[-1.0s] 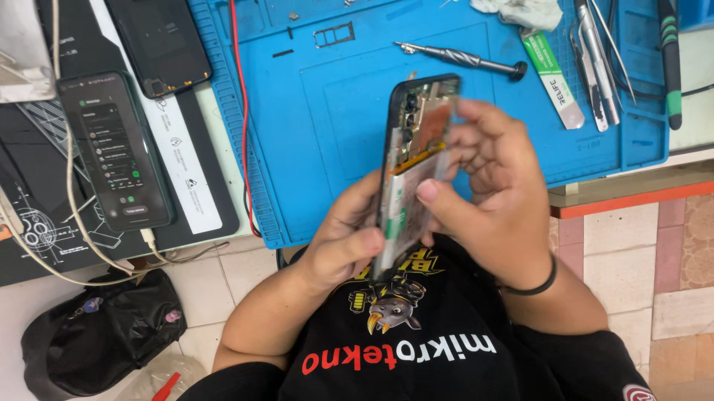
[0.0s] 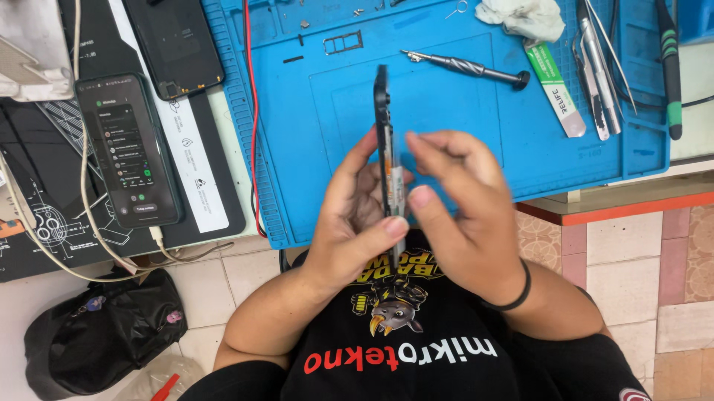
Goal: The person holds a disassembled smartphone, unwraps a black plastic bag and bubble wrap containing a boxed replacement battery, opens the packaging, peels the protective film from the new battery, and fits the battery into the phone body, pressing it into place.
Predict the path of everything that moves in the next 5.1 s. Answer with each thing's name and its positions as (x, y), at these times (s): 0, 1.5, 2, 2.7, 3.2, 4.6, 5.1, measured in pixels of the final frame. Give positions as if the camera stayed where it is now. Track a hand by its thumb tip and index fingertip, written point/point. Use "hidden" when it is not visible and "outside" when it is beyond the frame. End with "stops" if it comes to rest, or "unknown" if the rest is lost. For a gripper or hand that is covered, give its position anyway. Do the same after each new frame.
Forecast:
left hand: (397, 225)/(373, 136) (429, 246)/(376, 151) (428, 247)/(372, 154) (427, 246)/(370, 156) stops
right hand: (414, 194)/(417, 145) (433, 216)/(452, 176) (433, 220)/(450, 184) stops

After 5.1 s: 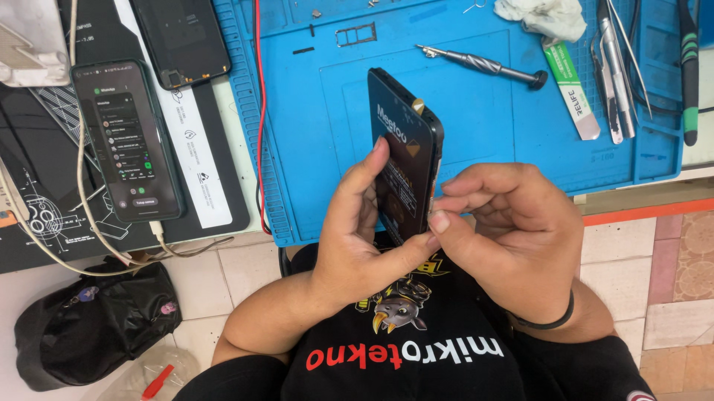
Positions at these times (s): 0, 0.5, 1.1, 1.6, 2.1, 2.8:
black disassembled smartphone: (405, 158) (406, 160) (400, 141) (420, 150) (437, 140) (521, 118)
left hand: (435, 243)/(383, 150) (436, 244)/(384, 153) (435, 222)/(370, 133) (388, 196)/(362, 139) (396, 277)/(407, 261) (328, 269)/(318, 243)
right hand: (440, 219)/(460, 183) (442, 220)/(458, 185) (428, 204)/(443, 159) (448, 175)/(449, 147) (458, 160)/(469, 131) (533, 122)/(551, 114)

